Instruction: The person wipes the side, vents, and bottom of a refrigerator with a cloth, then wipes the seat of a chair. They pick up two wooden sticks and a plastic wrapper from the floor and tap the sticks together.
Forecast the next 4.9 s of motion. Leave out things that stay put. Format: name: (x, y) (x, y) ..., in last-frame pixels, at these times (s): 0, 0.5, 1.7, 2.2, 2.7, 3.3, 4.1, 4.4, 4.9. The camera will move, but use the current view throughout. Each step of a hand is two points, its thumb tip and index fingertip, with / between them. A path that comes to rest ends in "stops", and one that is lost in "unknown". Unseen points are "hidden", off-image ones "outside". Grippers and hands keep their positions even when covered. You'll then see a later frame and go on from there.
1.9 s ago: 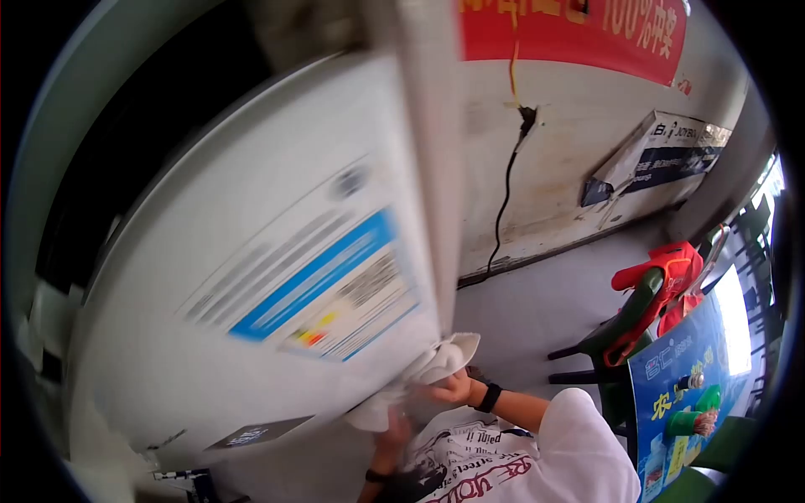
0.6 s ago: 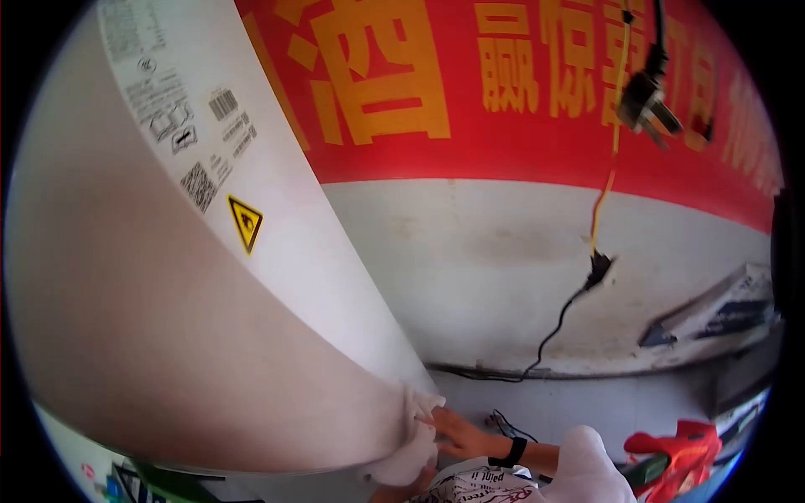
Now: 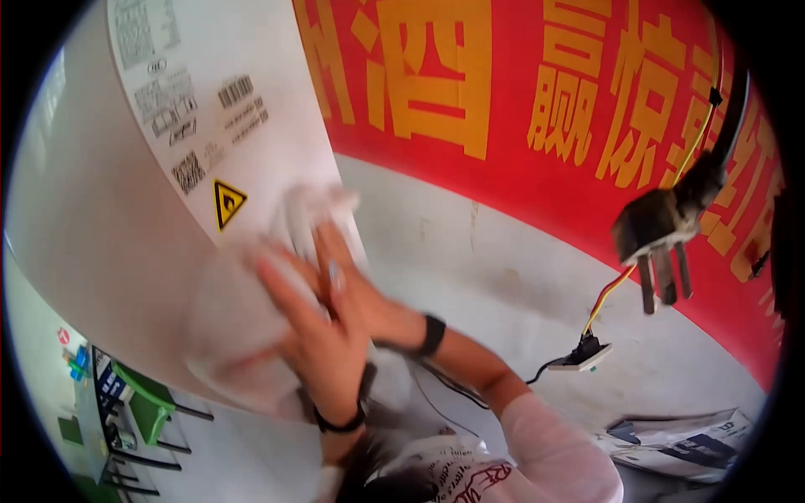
white cloth: (258, 296) (221, 266) (359, 428) (350, 421) (363, 427) (370, 427) (359, 445) (367, 445) (368, 436)
left hand: (342, 281)/(255, 258) (333, 234)/(288, 181) (361, 444)/(365, 432) (355, 448)/(346, 431) (357, 452)/(359, 434) (366, 460)/(349, 442) (357, 474)/(345, 454) (364, 472)/(360, 453) (360, 464)/(354, 451)
right hand: (297, 308)/(278, 240) (284, 259)/(281, 179) (363, 426)/(371, 414) (363, 424)/(372, 408) (372, 429)/(376, 422) (382, 433)/(387, 419) (371, 439)/(374, 420) (387, 444)/(400, 431) (385, 436)/(402, 421)

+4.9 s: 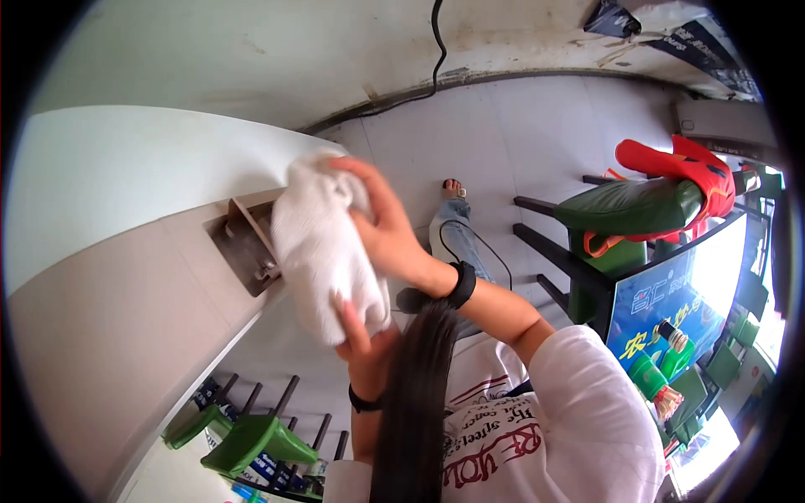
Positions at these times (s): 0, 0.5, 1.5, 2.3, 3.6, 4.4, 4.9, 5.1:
white cloth: (322, 249) (334, 260) (309, 194) (373, 244) (300, 305) (344, 248) (300, 285) (277, 302)
left hand: (376, 295)/(337, 295) (373, 304)/(354, 276) (386, 196)/(350, 182) (346, 299)/(346, 283) (285, 324)/(292, 327) (340, 263)/(340, 255) (288, 304)/(282, 314) (294, 286)/(282, 288)
right hand: (342, 215)/(331, 162) (340, 267)/(335, 226) (344, 214)/(341, 195) (358, 252)/(366, 226) (291, 303)/(284, 310) (342, 256)/(334, 251) (294, 299)/(294, 297) (294, 294)/(294, 293)

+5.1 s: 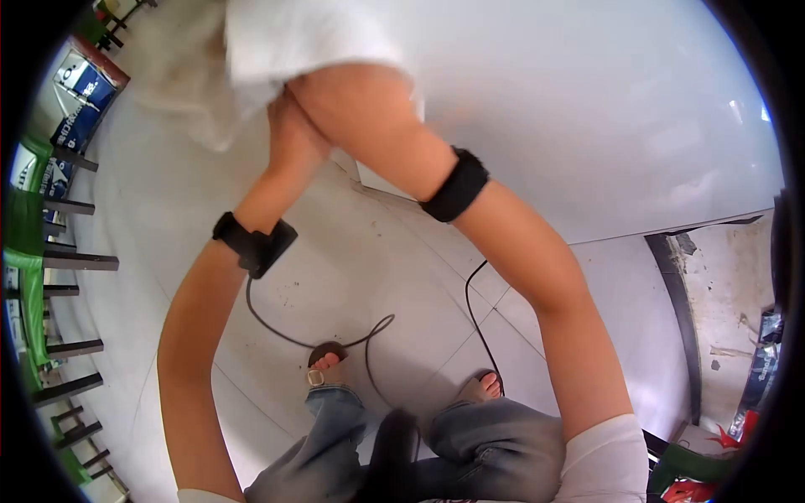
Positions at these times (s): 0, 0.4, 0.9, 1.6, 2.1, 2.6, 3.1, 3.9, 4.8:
white cloth: (270, 53) (344, 152) (486, 216) (588, 227) (398, 114) (441, 200) (580, 264) (531, 293) (356, 247)
left hand: (338, 102)/(312, 73) (359, 214)/(345, 177) (436, 257)/(463, 239) (521, 254)/(551, 259) (363, 165)/(400, 153) (389, 230)/(412, 227) (547, 279)/(573, 281) (532, 266)/(529, 273) (351, 253)/(348, 251)
right hand: (325, 94)/(327, 96) (354, 171)/(338, 161) (486, 221)/(484, 186) (591, 247)/(594, 230) (433, 149)/(403, 137) (467, 227)/(441, 215) (599, 299)/(596, 277) (541, 296)/(547, 292) (370, 264)/(373, 228)

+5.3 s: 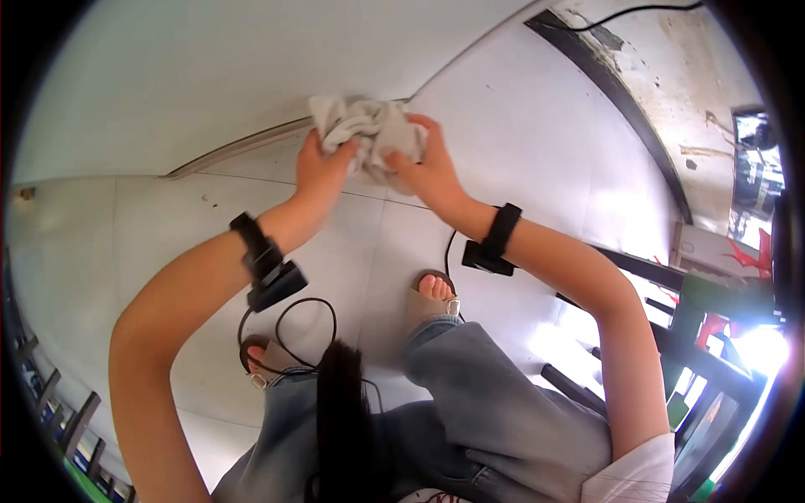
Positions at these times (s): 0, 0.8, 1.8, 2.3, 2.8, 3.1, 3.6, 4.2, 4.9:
white cloth: (365, 135) (237, 148) (560, 183) (626, 363) (608, 248) (578, 245) (591, 293) (633, 341) hidden
left hand: (356, 138)/(343, 127) (212, 155)/(210, 156) (534, 152)/(522, 146) (619, 365)/(609, 362) (609, 248)/(592, 237) (571, 211)/(577, 218) (589, 252)/(595, 264) (600, 364)/(627, 329) unknown
right hand: (387, 155)/(410, 120) (248, 152)/(266, 111) (568, 252)/(590, 218) (603, 380)/(635, 365) (610, 267)/(613, 246) (572, 284)/(596, 253) (573, 459)/(584, 443) (603, 371)/(665, 337) unknown

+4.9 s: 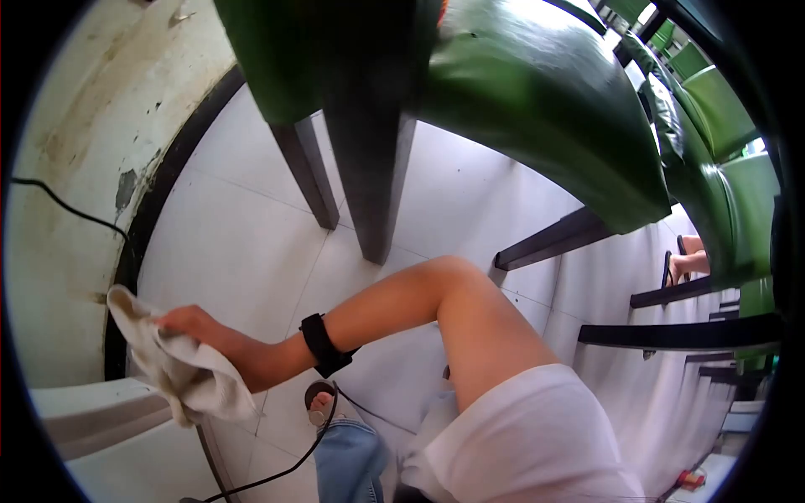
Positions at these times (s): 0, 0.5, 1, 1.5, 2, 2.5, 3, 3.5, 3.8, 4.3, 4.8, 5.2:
white cloth: hidden hidden (447, 318) (487, 137) (476, 249) (589, 82) (600, 113) (611, 81) (620, 169) hidden hidden hidden

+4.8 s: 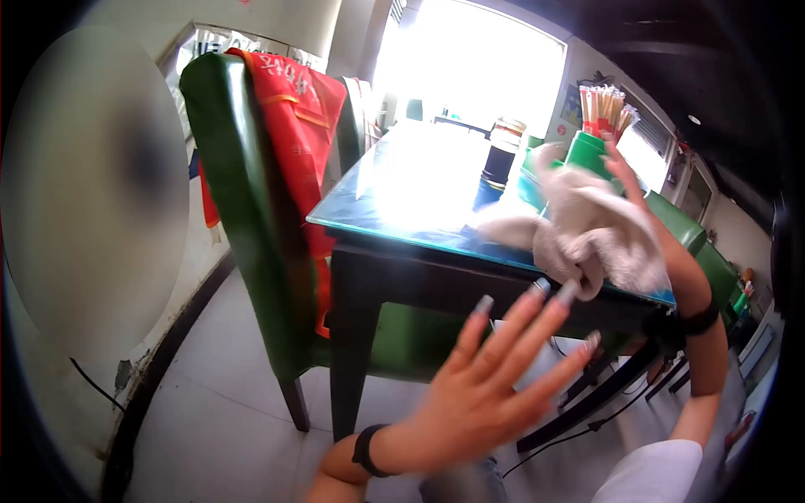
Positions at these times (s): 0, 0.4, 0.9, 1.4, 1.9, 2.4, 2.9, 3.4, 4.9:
white cloth: (585, 229) (551, 210) (553, 217) (557, 219) (539, 230) hidden hidden hidden hidden
pair of wooden chopsticks: hidden hidden (624, 114) (684, 101) (542, 418) (393, 439) (349, 427) (360, 456) (336, 462)
red and clear plastic chopstick wrapper: hidden hidden (624, 114) (700, 97) (515, 423) (392, 442) (365, 432) (392, 471) (386, 473)
left hand: (546, 399)/(578, 345) (575, 270)/(569, 228) (566, 259)/(560, 229) (562, 260)/(560, 227) (491, 437)/(505, 410) (397, 456)/(401, 451) (385, 435)/(388, 437) (378, 459)/(391, 459) (362, 461)/(366, 474)
right hand: (605, 231)/(608, 149) (635, 73)/(646, 68) (628, 103)/(628, 111) unknown

